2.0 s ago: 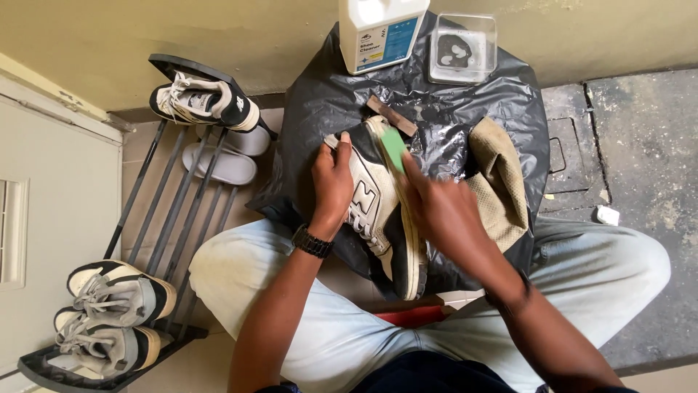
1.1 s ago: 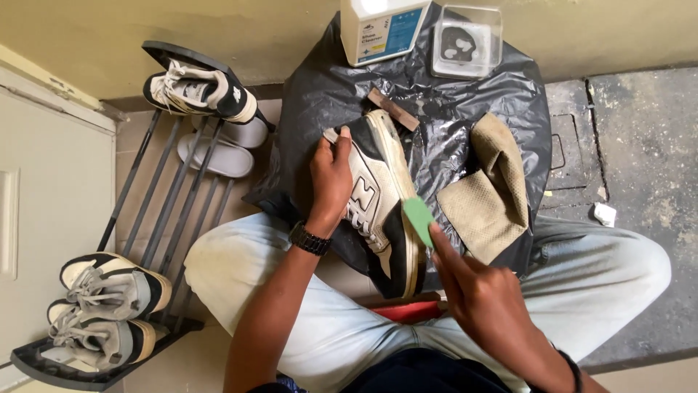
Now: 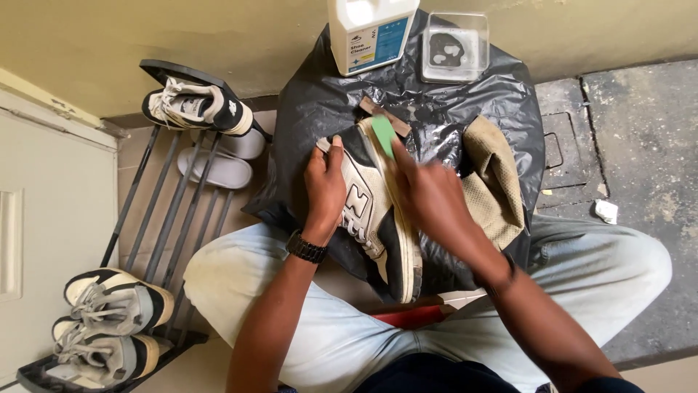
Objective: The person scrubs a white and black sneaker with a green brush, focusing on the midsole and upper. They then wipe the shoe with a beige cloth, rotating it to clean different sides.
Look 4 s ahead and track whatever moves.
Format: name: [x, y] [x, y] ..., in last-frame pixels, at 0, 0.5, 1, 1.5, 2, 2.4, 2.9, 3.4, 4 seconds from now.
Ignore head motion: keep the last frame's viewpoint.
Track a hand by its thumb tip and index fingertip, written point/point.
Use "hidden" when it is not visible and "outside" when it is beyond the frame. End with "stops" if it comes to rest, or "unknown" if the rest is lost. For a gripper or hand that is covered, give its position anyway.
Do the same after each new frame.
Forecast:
green scrub brush: [385, 136] [386, 142] [415, 224] [382, 129] [423, 238] [374, 119] [411, 241] [377, 125] [417, 246]
right hand: [387, 174]/[387, 147] [389, 178]/[388, 154] [432, 269]/[423, 239] [391, 161]/[388, 141] [440, 288]/[439, 244] [381, 130]/[389, 174] [431, 288]/[431, 244] [390, 164]/[384, 137] [438, 292]/[429, 256]

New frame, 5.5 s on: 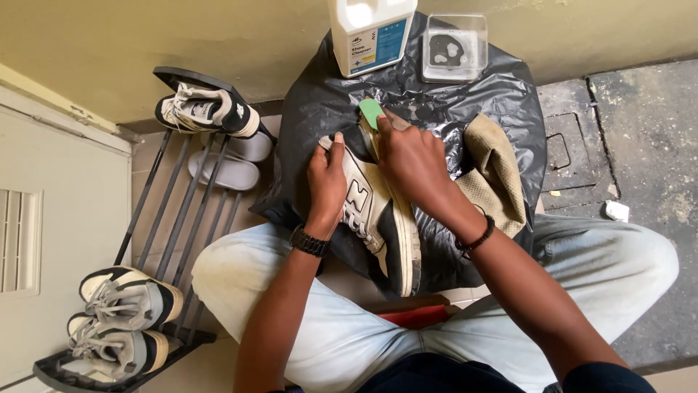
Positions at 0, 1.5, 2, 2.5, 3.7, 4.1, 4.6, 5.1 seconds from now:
green scrub brush: [372, 114] [421, 248] [384, 134] [419, 268] [400, 171] [378, 128] [387, 146] [396, 177]
right hand: [381, 145]/[381, 125] [438, 294]/[435, 256] [396, 161]/[389, 130] [437, 308]/[434, 278] [414, 204]/[410, 177] [399, 159]/[391, 141] [405, 185]/[395, 158] [412, 213]/[404, 184]

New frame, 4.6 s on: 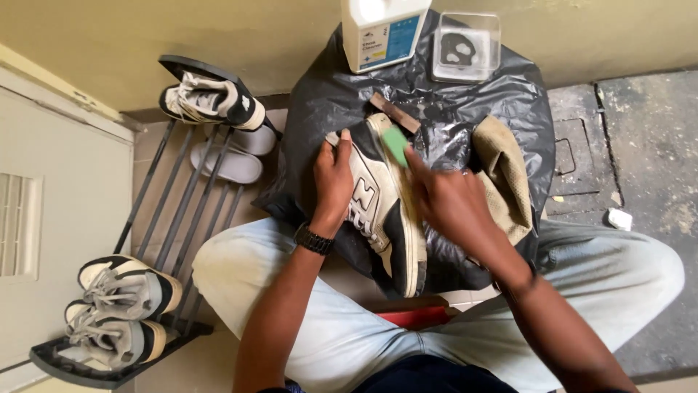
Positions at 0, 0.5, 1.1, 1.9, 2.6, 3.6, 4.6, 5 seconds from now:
white and black sneaker: [380, 204] [379, 203] [378, 203] [379, 203] [390, 220] stops
green scrub brush: [396, 146] [404, 178] [409, 194] [411, 208] [430, 290] [436, 295] [432, 250] [435, 296]
left hand: [345, 131]/[349, 135] [343, 131]/[349, 139] [345, 136]/[350, 135] [346, 134]/[352, 143] [386, 230]/[356, 179] [415, 311]/[411, 234] [422, 306]/[409, 233] [418, 304]/[409, 235]
right hand: [412, 186]/[403, 158] [419, 216]/[413, 185] [423, 231]/[425, 200] [432, 245]/[421, 215] [441, 326]/[445, 305] [442, 329]/[444, 307] [432, 286]/[441, 263] [440, 331]/[443, 312]

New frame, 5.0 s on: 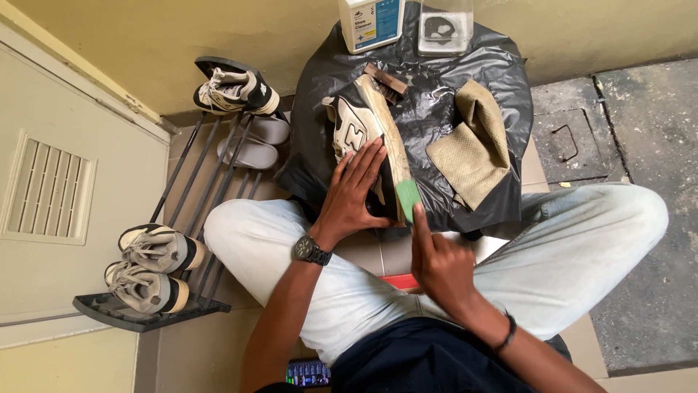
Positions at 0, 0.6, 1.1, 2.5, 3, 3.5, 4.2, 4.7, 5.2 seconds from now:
green scrub brush: [409, 200] [409, 212] [396, 135] [377, 93] [407, 193] [393, 125] [367, 72] [399, 124] [420, 204]
left hand: [400, 222]/[385, 150] [404, 221]/[387, 147] [405, 215]/[385, 148] [409, 217]/[385, 145] [410, 223]/[385, 144] [410, 217]/[386, 143] [414, 224]/[391, 146] [410, 222]/[387, 145] [409, 219]/[385, 145]
right hand: [416, 234]/[414, 209] [418, 246]/[415, 221] [407, 175]/[405, 141] [389, 126]/[385, 108] [418, 230]/[413, 202] [396, 155]/[399, 131] [376, 98]/[373, 90] [410, 152]/[408, 131] [432, 238]/[427, 211]

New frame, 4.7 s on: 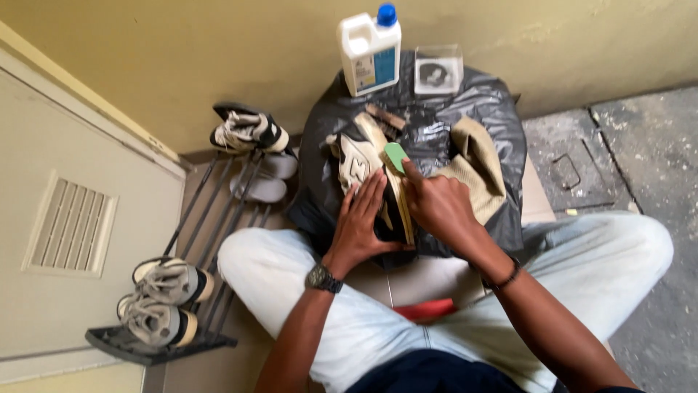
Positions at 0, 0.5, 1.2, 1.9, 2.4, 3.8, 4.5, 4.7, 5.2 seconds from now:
green scrub brush: [396, 157] [418, 232] [378, 134] [369, 119] [401, 183] [419, 232] [414, 217] [404, 184] [418, 213]
right hand: [407, 183]/[405, 163] [431, 264]/[425, 238] [383, 160]/[385, 141] [379, 142]/[377, 133] [411, 216]/[411, 188] [429, 264]/[424, 241] [419, 250]/[416, 226] [413, 216]/[408, 192] [424, 248]/[423, 223]

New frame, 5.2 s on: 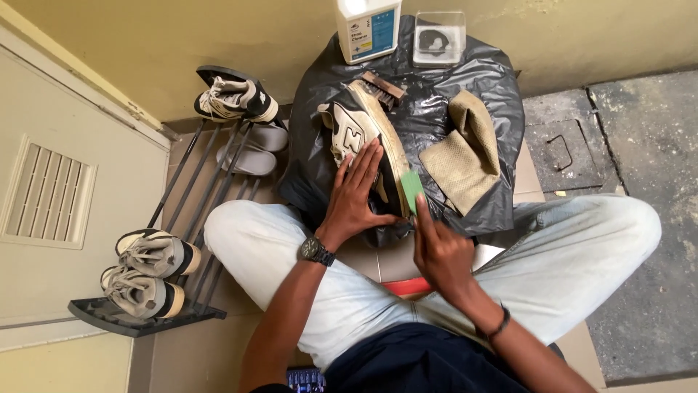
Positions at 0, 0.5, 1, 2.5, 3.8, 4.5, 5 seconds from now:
white and black sneaker: [366, 144] [367, 144] [368, 143] [366, 58] [344, 19] [359, 47] [371, 54]
green scrub brush: [412, 190] [416, 206] [408, 150] [379, 25] [369, 12] outside outside
left hand: [406, 221]/[382, 149] [408, 220]/[382, 148] [407, 217]/[385, 149] [398, 87]/[359, 15] [372, 56]/outside [382, 64]/outside [400, 77]/[364, 0]
right hand: [417, 225]/[417, 200] [420, 240]/[418, 218] [414, 182]/[412, 156] [397, 68]/[388, 32] [383, 58]/[378, 18] [398, 46]/[393, 1] [408, 52]/[402, 2]

